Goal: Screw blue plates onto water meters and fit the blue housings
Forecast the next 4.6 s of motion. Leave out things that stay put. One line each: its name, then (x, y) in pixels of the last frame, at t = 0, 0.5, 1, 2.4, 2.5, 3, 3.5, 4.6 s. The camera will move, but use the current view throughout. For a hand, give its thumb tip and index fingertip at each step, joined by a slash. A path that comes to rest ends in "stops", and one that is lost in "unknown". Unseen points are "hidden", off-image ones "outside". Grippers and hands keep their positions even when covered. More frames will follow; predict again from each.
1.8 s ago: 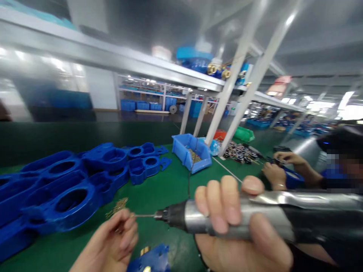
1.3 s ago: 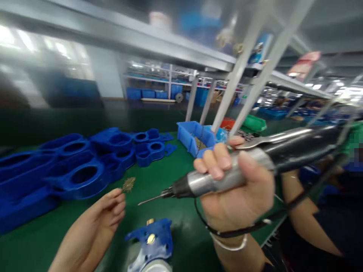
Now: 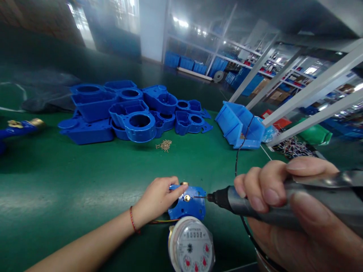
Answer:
electric screwdriver: (286, 202) (267, 200) (281, 196) (268, 198) (270, 201) hidden hidden hidden
water meter with blue plate: (191, 242) (191, 242) (191, 242) (187, 227) (187, 227) (191, 241) stops
left hand: (188, 185)/(174, 196) (188, 185)/(174, 196) (188, 187)/(176, 199) outside (236, 271)/outside (151, 166)/(160, 175) (156, 162)/(175, 163) (172, 173)/(178, 188)
right hand: (307, 195)/(300, 176) (265, 195)/(265, 174) (247, 176)/(254, 160) (230, 182)/(245, 165) (229, 182)/(246, 176) unknown

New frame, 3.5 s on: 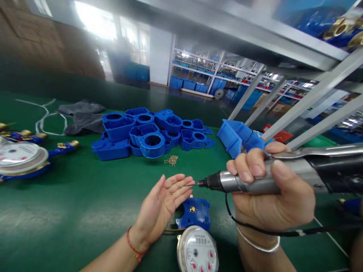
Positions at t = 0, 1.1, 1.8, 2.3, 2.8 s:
electric screwdriver: (272, 177) (266, 184) (264, 187) (275, 191) (269, 192)
water meter with blue plate: (197, 246) (197, 246) (197, 246) (197, 246) (193, 229)
left hand: (166, 175)/(182, 176) (180, 184)/(185, 196) (181, 183)/(181, 199) (167, 180)/(171, 201) (224, 254)/(220, 267)
right hand: (277, 164)/(274, 152) (293, 171)/(288, 156) (296, 173)/(288, 160) (295, 174)/(295, 163) (241, 183)/(246, 173)

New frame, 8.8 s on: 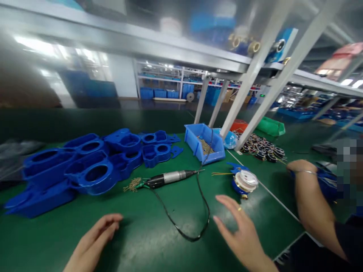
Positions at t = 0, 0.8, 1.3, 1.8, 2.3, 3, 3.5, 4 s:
electric screwdriver: (172, 178) (164, 179) (172, 161) (187, 167) (189, 170) stops
right hand: (218, 214)/(217, 198) (173, 186)/(171, 168) (177, 172)/(179, 163) (186, 170)/(192, 169) (74, 196)/(78, 173) unknown

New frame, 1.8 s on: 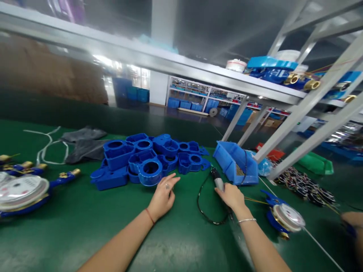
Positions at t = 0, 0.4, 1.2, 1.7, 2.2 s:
water meter: (22, 194) (22, 194) (22, 194) (26, 192) (29, 196)
left hand: (169, 191)/(179, 180) (157, 217)/(165, 210) outside (36, 209)/(41, 181) (30, 189)/(45, 180)
right hand: (218, 187)/(223, 188) (149, 185)/(151, 167) outside outside outside/(106, 247)

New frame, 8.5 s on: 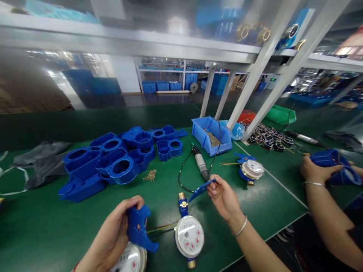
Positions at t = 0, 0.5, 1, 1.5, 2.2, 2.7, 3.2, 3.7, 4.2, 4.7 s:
blue plastic plate: (201, 190) (214, 202) (191, 201) (185, 204) (186, 203) (185, 205) (185, 206) (186, 206) (184, 205) (177, 215)
blue plastic plate: (140, 228) (178, 216) (158, 226) (160, 223) (161, 217) (159, 209) (148, 222) (148, 234) (146, 229) (170, 177)
left hand: (143, 200)/(138, 212) (208, 196)/(198, 198) (184, 204)/(177, 206) (181, 205)/(173, 211) (184, 202)/(176, 208) (175, 192)/(168, 200) (170, 196)/(174, 199) (171, 208)/(182, 207) (172, 200)/(177, 201) (161, 178)/(160, 172)
right hand: (214, 177)/(214, 183) (196, 166)/(199, 175) (192, 197)/(189, 195) (186, 202)/(185, 198) (189, 200)/(187, 198) (190, 200)/(190, 197) (190, 200)/(191, 195) (188, 202)/(189, 197) (193, 198)/(194, 192) (170, 204)/(171, 191)

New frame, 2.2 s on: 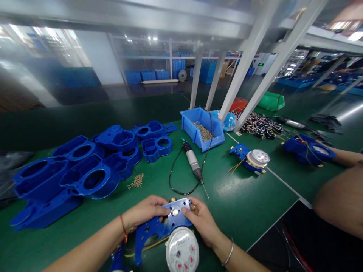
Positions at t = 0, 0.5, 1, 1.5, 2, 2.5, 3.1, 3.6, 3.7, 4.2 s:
water meter: (117, 261) (117, 261) (117, 261) (117, 261) (117, 261) (117, 261) (117, 261) outside outside outside
blue plastic plate: (176, 212) (176, 214) (175, 217) (177, 215) (174, 216) (166, 230) stops
blue plastic plate: (149, 233) (145, 226) (129, 247) (132, 258) (128, 257) (151, 192) (108, 241) (115, 248) stops
left hand: (175, 211)/(166, 217) (163, 202)/(156, 210) (156, 209)/(163, 210) (160, 220)/(173, 216) (159, 213)/(167, 211) (136, 199)/(140, 185) (61, 271)/(65, 255) outside outside outside/(106, 266)
right hand: (180, 209)/(179, 203) (181, 206)/(183, 200) (181, 207)/(184, 198) (179, 208)/(182, 200) (185, 203)/(186, 194) (151, 230)/(154, 207) (116, 238)/(119, 235) (117, 243)/(121, 233) (117, 243)/(123, 234) (125, 242)/(122, 231)

